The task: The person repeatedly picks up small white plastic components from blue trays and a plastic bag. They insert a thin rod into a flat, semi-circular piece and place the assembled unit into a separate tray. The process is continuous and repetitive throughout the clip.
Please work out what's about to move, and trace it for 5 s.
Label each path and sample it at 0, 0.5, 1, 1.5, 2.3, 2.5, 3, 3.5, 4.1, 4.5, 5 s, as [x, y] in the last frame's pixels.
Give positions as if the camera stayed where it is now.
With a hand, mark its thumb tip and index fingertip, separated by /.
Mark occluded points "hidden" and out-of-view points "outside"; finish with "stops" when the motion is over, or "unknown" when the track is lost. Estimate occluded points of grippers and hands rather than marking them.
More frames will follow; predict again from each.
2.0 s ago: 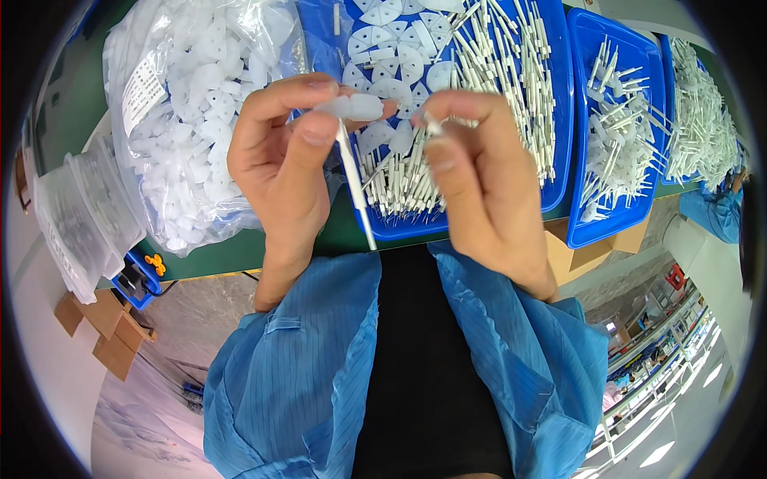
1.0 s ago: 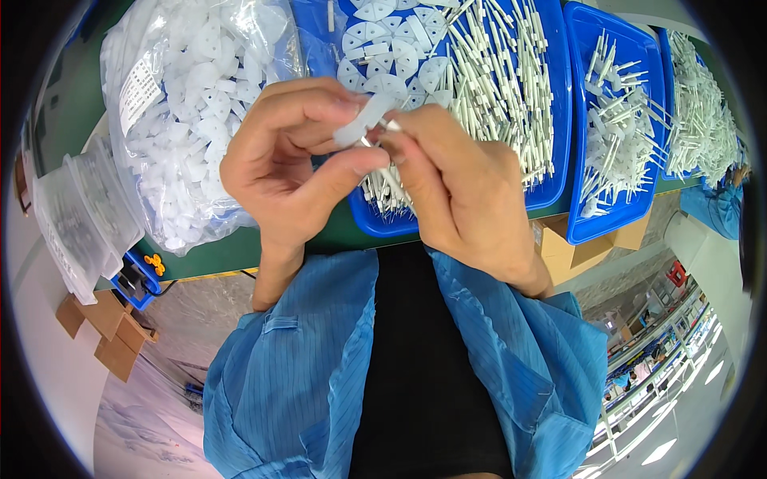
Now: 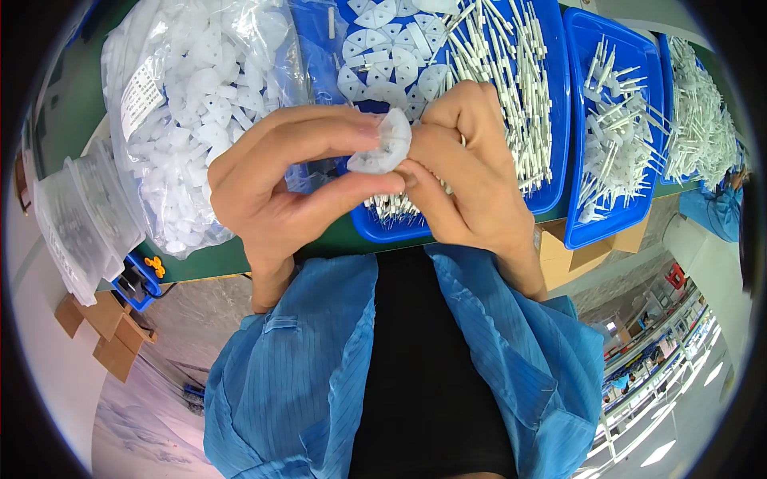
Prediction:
white semicircular plastic piece: [385, 146] [410, 189] [365, 115] [368, 102] [390, 113] [391, 114] [379, 115] [386, 118] [361, 101] [369, 105] [366, 106]
thin white rod: hidden hidden [370, 195] [366, 174] [401, 157] [377, 169] [389, 173] [376, 189] [359, 175] [366, 182] [370, 164]
thin white rod: hidden hidden [389, 185] [383, 160] [409, 155] [392, 166] [397, 172] [388, 189] [369, 175] [376, 182] [378, 161]
thin white rod: hidden hidden [507, 36] [410, 129] [423, 122] [415, 140] [407, 132] [481, 12] hidden hidden hidden
thin white rod: hidden hidden hidden hidden hidden hidden hidden hidden [396, 128] [428, 157] [400, 133]
left hand: [395, 180]/[368, 129] [412, 209]/[391, 178] [337, 141]/[338, 101] [338, 125]/[337, 89] [361, 135]/[362, 106] [353, 131]/[357, 104] [366, 143]/[349, 111] [354, 130]/[349, 110] [331, 122]/[322, 97] [339, 127]/[327, 101] [349, 131]/[330, 105]
right hand: [397, 176]/[402, 150] [510, 57]/[498, 54] [527, 38]/[521, 21] [406, 143]/[410, 134] [423, 146]/[424, 139] [421, 159]/[419, 149] [402, 154]/[422, 143] [491, 23]/[486, 7] [396, 152]/[400, 137] [398, 154]/[417, 152] [404, 155]/[398, 143]

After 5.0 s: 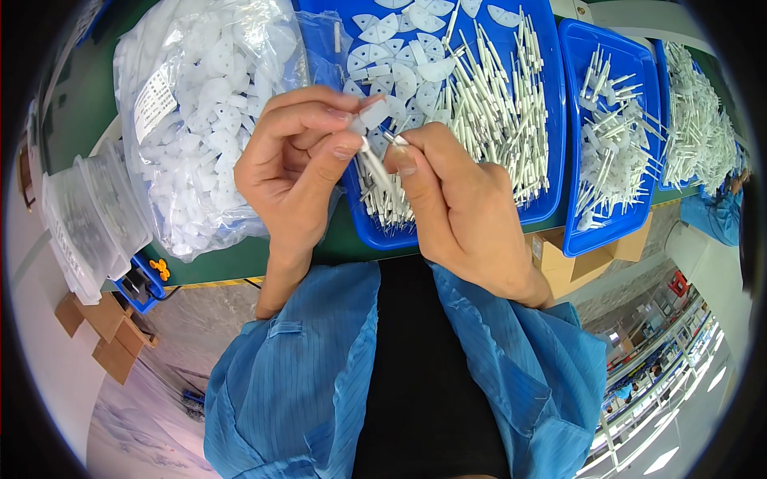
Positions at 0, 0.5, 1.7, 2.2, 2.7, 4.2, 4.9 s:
white semicircular plastic piece: [369, 117] [379, 120] [396, 155] [401, 161] [382, 157] hidden hidden
thin white rod: [380, 169] [399, 173] hidden hidden hidden hidden hidden
thin white rod: [401, 143] [417, 140] [408, 165] hidden hidden hidden hidden
white semicircular plastic piece: hidden hidden hidden hidden hidden [429, 101] [384, 143]
left hand: [353, 141]/[336, 115] [368, 148]/[350, 118] [394, 179]/[371, 142] [404, 178]/[390, 162] [402, 179]/[314, 111] [426, 119]/[433, 90] [382, 161]/[373, 124]
right hand: [404, 163]/[399, 153] [409, 161]/[413, 150] [390, 179]/[404, 156] [418, 173]/[413, 149] [414, 151]/[387, 133] [493, 97]/[492, 90] [498, 102]/[493, 93]

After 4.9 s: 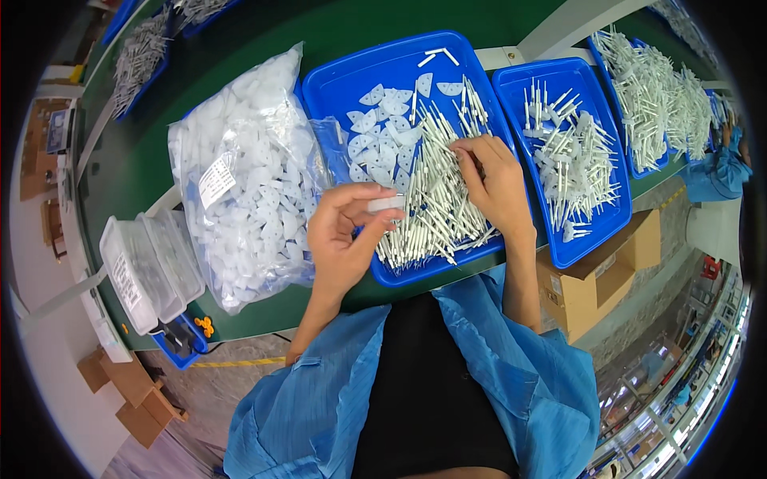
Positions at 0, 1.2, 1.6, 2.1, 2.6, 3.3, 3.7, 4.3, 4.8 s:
white semicircular plastic piece: [385, 204] [424, 218] [418, 212] [411, 203] [412, 205] [418, 176] [417, 182] [429, 172] [431, 162]
left hand: [386, 217]/[374, 191] [422, 228]/[433, 206] [412, 220]/[423, 200] [407, 214]/[416, 193] [412, 216]/[419, 193] [414, 188]/[413, 167] [415, 190]/[414, 173] [420, 178]/[418, 154] [424, 172]/[421, 146]
right hand: [465, 157]/[461, 150] [464, 150]/[461, 146] [491, 136]/[483, 130] [496, 253]/[492, 258] [438, 248]/[438, 227] [511, 147]/[497, 130] [485, 160]/[471, 146] [488, 178]/[479, 164] [490, 168]/[494, 151]

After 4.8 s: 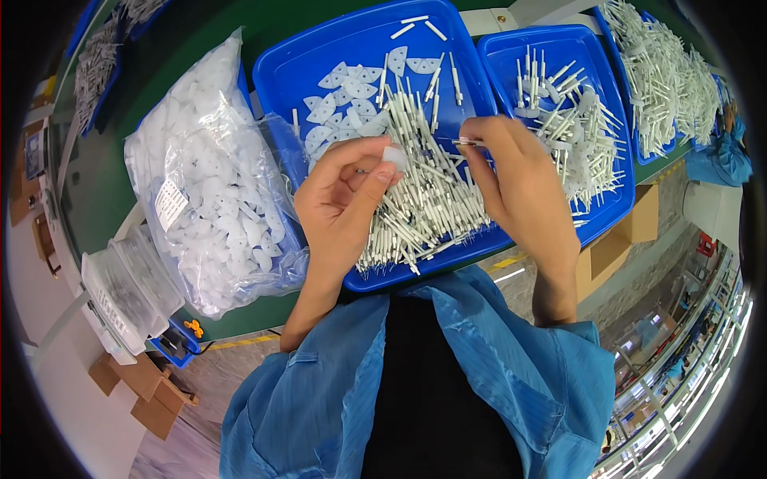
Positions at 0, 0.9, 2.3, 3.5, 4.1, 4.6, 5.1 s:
white semicircular plastic piece: [394, 158] [383, 164] [377, 220] [400, 195] [403, 201] [404, 198] [378, 200]
thin white rod: [472, 143] [401, 188] [391, 231] hidden hidden hidden hidden
left hand: [386, 170]/[381, 139] [374, 183]/[361, 160] [367, 213]/[355, 214] [413, 221]/[408, 224] [408, 224]/[410, 224] [413, 219]/[388, 216] [396, 223]/[364, 188]
right hand: [468, 159]/[472, 140] [400, 206]/[406, 193] [380, 244]/[383, 231] [410, 196]/[406, 220] [422, 205]/[412, 203] [420, 210]/[415, 195] [457, 185]/[453, 177]

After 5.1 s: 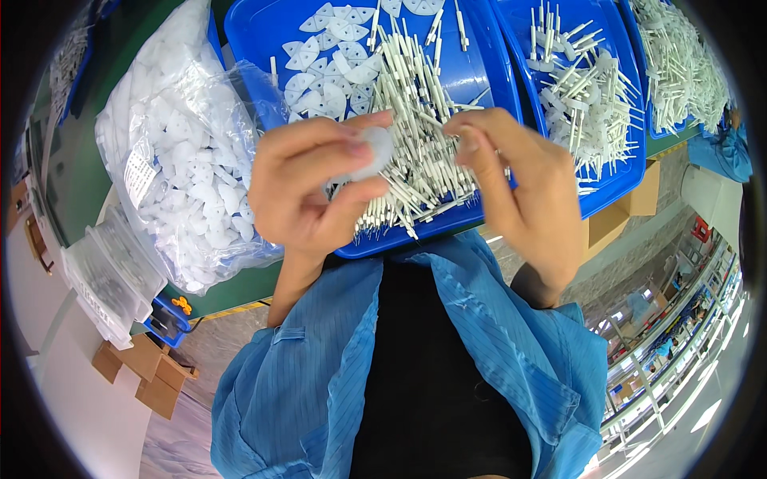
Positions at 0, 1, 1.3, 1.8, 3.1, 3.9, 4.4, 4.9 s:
white semicircular plastic piece: [369, 153] [355, 123] [364, 117] [361, 121] [374, 146] [399, 173] [411, 156] [396, 141]
thin white rod: hidden [350, 187] [364, 170] [370, 173] hidden hidden hidden [390, 209]
thin white rod: hidden [434, 129] [401, 135] [413, 159] [391, 159] hidden hidden [412, 209]
left hand: [391, 181]/[351, 138] [318, 135]/[319, 114] [334, 131]/[324, 112] [344, 138]/[324, 117] [372, 179]/[340, 139] [403, 208]/[378, 156] [406, 176]/[384, 152] [370, 157]/[362, 126]
right hand: [463, 138]/[459, 129] [434, 145]/[448, 123] [388, 154]/[407, 143] [404, 170]/[405, 174] [382, 183]/[377, 168] [399, 196]/[399, 161] [464, 129]/[452, 139] [476, 124]/[474, 105]

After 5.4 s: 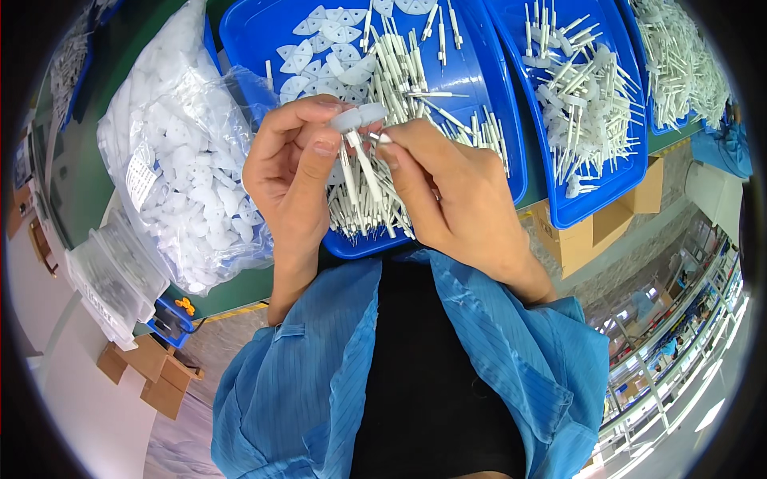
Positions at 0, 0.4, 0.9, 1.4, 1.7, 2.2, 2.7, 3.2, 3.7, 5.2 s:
white semicircular plastic piece: [357, 117] [372, 125] [366, 147] [366, 176] [385, 193] [382, 165] [396, 169] [390, 160] [395, 179] hidden
thin white rod: [349, 177] [360, 184] [364, 209] [368, 237] hidden hidden hidden hidden hidden hidden
thin white rod: [367, 170] [385, 184] hidden hidden hidden hidden hidden hidden hidden hidden
thin white rod: [387, 140] [443, 167] [392, 149] [381, 182] hidden hidden hidden hidden hidden hidden
left hand: [324, 136]/[326, 109] [336, 142]/[339, 114] [373, 169]/[347, 137] [375, 205]/[338, 166] [404, 210]/[371, 153] [395, 184]/[373, 140] [403, 192]/[381, 169] [401, 177]/[377, 143] [410, 191]/[373, 170] [360, 95]/[359, 73]
right hand: [388, 161]/[387, 137] [412, 163]/[412, 171] [391, 168]/[390, 153] [369, 203]/[379, 182] [390, 203]/[389, 175] [406, 178]/[400, 157] [412, 182]/[403, 163] [413, 173]/[406, 153] [401, 169]/[392, 160] [446, 118]/[452, 95]

